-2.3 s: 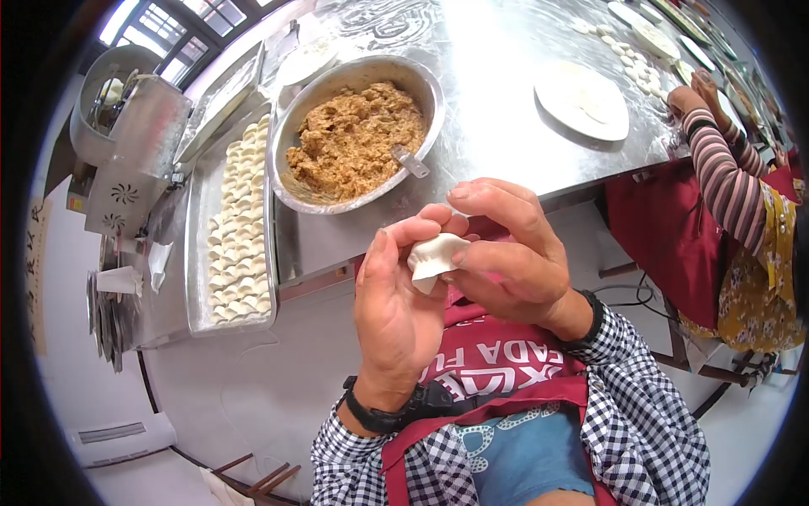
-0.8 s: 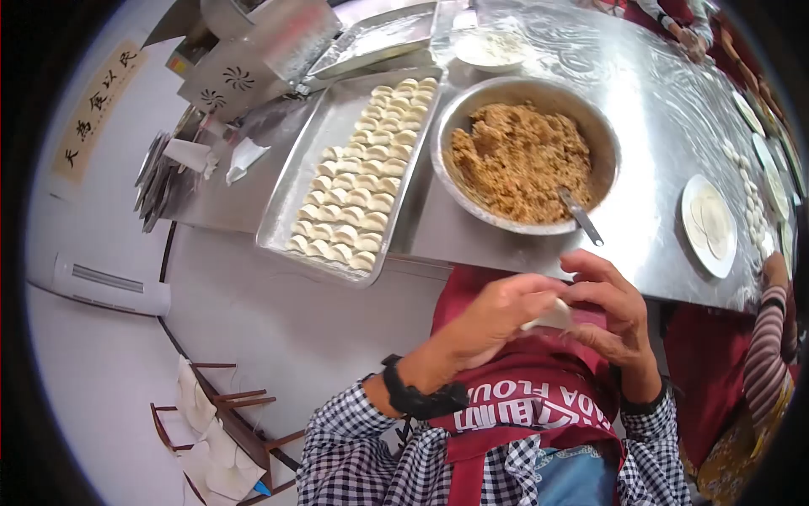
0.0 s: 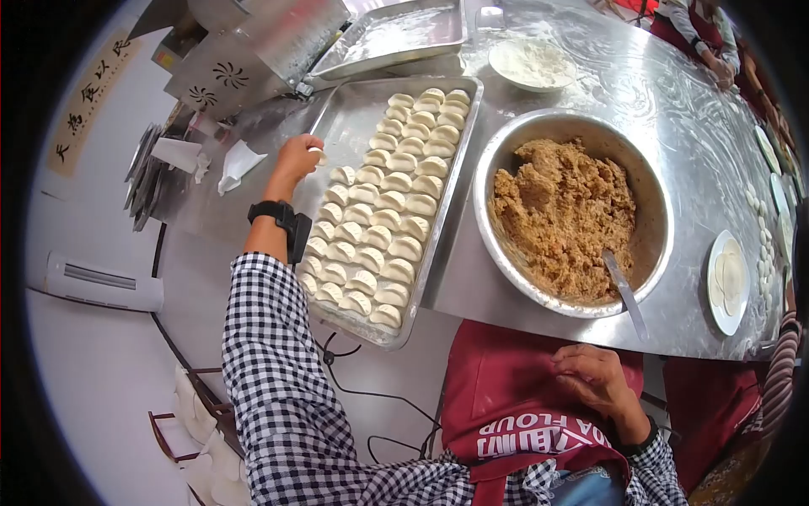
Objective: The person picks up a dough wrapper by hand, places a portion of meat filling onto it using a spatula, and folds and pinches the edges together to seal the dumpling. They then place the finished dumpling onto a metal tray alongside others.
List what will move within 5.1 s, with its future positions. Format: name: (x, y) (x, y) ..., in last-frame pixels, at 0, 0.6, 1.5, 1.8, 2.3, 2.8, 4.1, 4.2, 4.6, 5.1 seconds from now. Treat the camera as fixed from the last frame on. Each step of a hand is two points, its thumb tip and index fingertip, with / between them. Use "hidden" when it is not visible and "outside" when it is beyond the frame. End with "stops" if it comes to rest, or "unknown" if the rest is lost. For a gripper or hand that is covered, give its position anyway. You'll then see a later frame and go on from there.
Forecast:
folded white dumpling: (317, 156) (354, 157) hidden hidden hidden hidden (353, 157) stops
round dough wrapper for a dumpling: hidden hidden (744, 290) (744, 290) (738, 285) (749, 291) (542, 352) (543, 359) (542, 345) (530, 332)
flat metal spatula: (624, 293) (624, 293) (624, 293) (624, 293) (624, 293) (624, 293) (622, 274) (622, 265) (645, 292) (634, 282)
left hand: (320, 154)/(321, 147) (346, 157)/(357, 149) (325, 166)/(330, 153) (368, 265)/(374, 234) (522, 350)/(532, 333) (569, 353)/(582, 347) (533, 354)/(533, 321) (533, 359)/(536, 332) (531, 339)/(538, 322) (503, 317)/(524, 301)
right hand: (560, 381)/(560, 368) (554, 372)/(553, 359) (717, 344)/(714, 335) (744, 285)/(744, 279) (740, 283)/(740, 280) (746, 287)/(745, 283) (639, 305)/(641, 299) (646, 282)/(648, 276) (660, 292)/(656, 287) (672, 275)/(659, 270)

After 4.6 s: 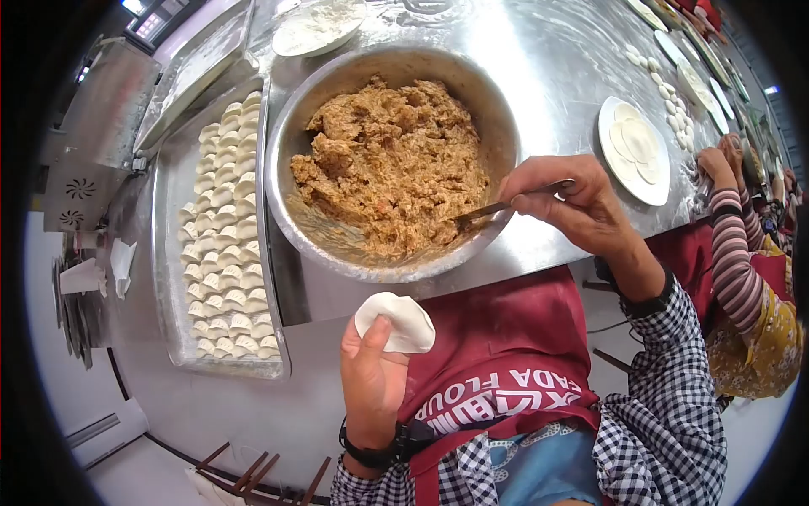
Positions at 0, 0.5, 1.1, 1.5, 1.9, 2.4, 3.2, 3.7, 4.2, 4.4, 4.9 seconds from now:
round dough wrapper for a dumpling: (396, 323) (371, 318) (395, 276) (388, 265) (386, 261) (403, 283) (428, 342) (521, 399) (555, 430) (556, 424) (544, 427)
flat metal spatula: (508, 204) (486, 199) (433, 276) (447, 275) (442, 281) (497, 259) (468, 191) stops
left hand: (381, 321)/(385, 297) (331, 316)/(352, 286) (349, 274)/(385, 235) (349, 270)/(375, 229) (347, 265)/(370, 224) (350, 277)/(386, 237) (375, 335)/(403, 288) (483, 379)/(493, 320) (550, 411)/(539, 368) (551, 417)/(540, 371) (552, 413)/(520, 365)
right hand: (514, 201)/(507, 197) (518, 175)/(497, 176) (504, 342)/(486, 328) (527, 339)/(515, 319) (515, 347)/(507, 331) (564, 244)/(538, 237) (508, 255)/(496, 233) (539, 380)/(550, 382) (572, 400)/(590, 394) (567, 401)/(585, 384) (549, 404)/(573, 399)

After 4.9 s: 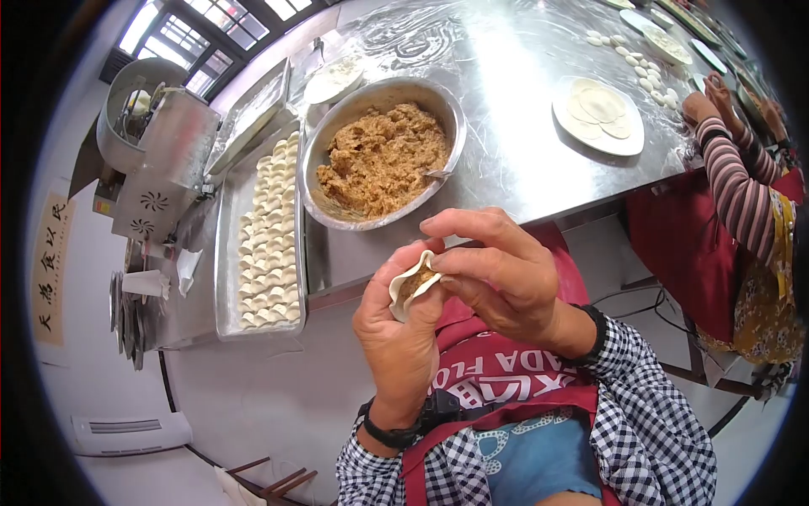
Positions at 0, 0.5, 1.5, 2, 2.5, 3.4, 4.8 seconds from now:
left hand: (442, 289)/(410, 244) (445, 291)/(410, 238) (447, 295)/(427, 241) (439, 291)/(416, 243) (454, 291)/(431, 240) (445, 282)/(423, 235) (436, 270)/(421, 231)
right hand: (441, 282)/(444, 260) (437, 288)/(435, 250) (435, 283)/(435, 266) (429, 286)/(429, 267) (437, 288)/(436, 270) (438, 283)/(432, 264) (431, 264)/(434, 252)

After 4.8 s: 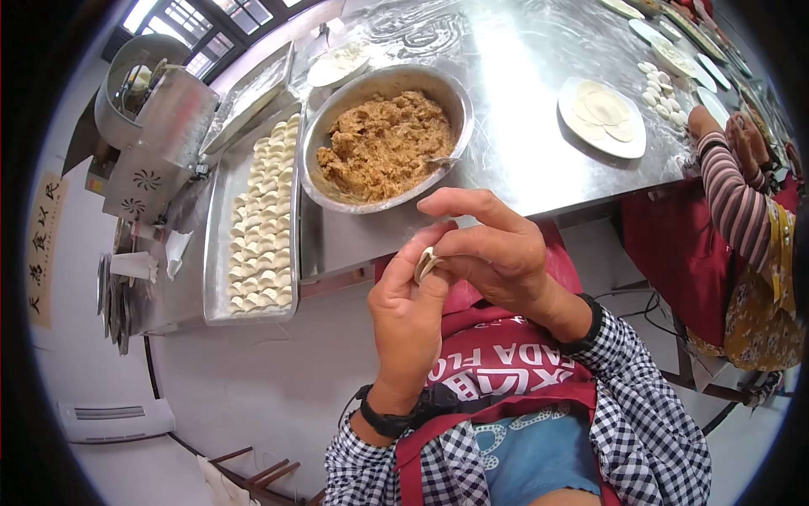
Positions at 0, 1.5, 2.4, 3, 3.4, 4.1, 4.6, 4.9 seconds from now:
round dough wrapper for a dumpling: (427, 264) (438, 257) (435, 261) (442, 251) (438, 261) (454, 265) (464, 269) (471, 274)
left hand: (444, 264)/(429, 222) (452, 260)/(430, 220) (451, 262)/(441, 225) (451, 260)/(444, 223) (450, 266)/(442, 225) (438, 259)/(454, 229) (423, 256)/(457, 240) (407, 251)/(463, 244)
right hand: (439, 257)/(444, 245) (447, 259)/(447, 245) (446, 259)/(452, 250) (449, 262)/(452, 245) (446, 264)/(446, 249) (454, 257)/(451, 248) (452, 276)/(444, 257) (457, 286)/(442, 268)

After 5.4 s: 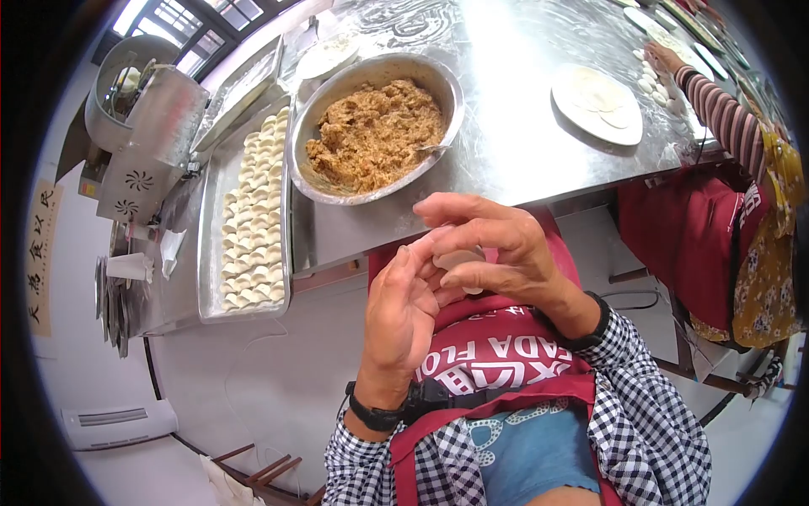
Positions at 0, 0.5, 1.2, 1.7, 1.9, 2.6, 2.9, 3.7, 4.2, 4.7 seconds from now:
round dough wrapper for a dumpling: (459, 262) (458, 256) (442, 246) (445, 249) (441, 247) (435, 261) (438, 256) (438, 255) (433, 259) (451, 267)
left hand: (395, 246)/(449, 229) (401, 246)/(447, 226) (415, 243)/(439, 220) (414, 239)/(439, 212) (415, 237)/(440, 210) (403, 240)/(429, 205) (406, 238)/(432, 204) (398, 235)/(431, 210) (402, 239)/(436, 216) (405, 231)/(463, 222)
right hand: (446, 272)/(444, 255) (444, 271)/(436, 255) (442, 264)/(431, 246) (441, 261)/(431, 241) (440, 259)/(430, 238) (430, 263)/(427, 223) (430, 260)/(427, 222) (428, 266)/(429, 235) (443, 268)/(429, 247) (451, 281)/(435, 259)

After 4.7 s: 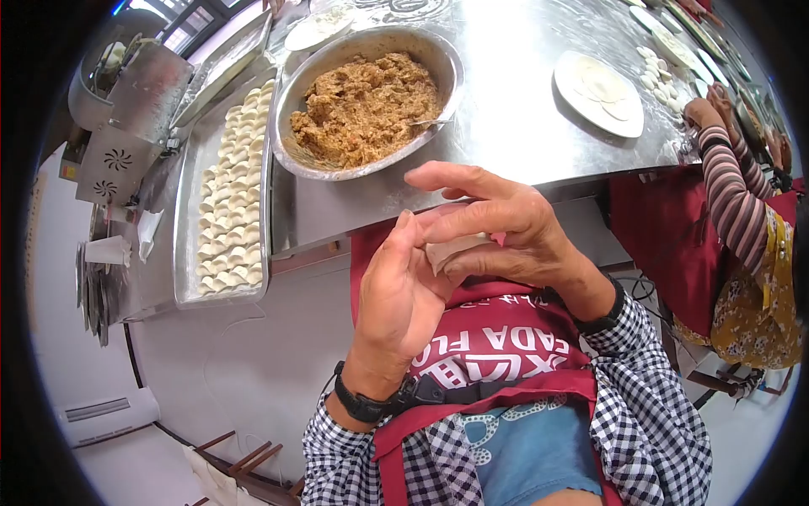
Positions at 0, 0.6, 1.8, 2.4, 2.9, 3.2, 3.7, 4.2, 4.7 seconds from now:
round dough wrapper for a dumpling: (453, 253) (449, 254) (456, 261) (456, 251) (441, 259) (438, 259) (432, 248) (424, 260) (460, 260)
left hand: (402, 210)/(466, 203) (418, 213)/(475, 216) (408, 217)/(482, 215) (390, 217)/(459, 204) (381, 211)/(444, 194) (382, 209)/(446, 196) (370, 213)/(424, 197) (385, 211)/(432, 186) (387, 210)/(452, 190)
right hand: (452, 269)/(437, 244) (458, 285)/(452, 264) (463, 291)/(457, 266) (462, 284)/(457, 248) (443, 269)/(450, 238) (443, 265)/(442, 224) (433, 282)/(440, 209) (425, 265)/(428, 223) (455, 284)/(439, 243)

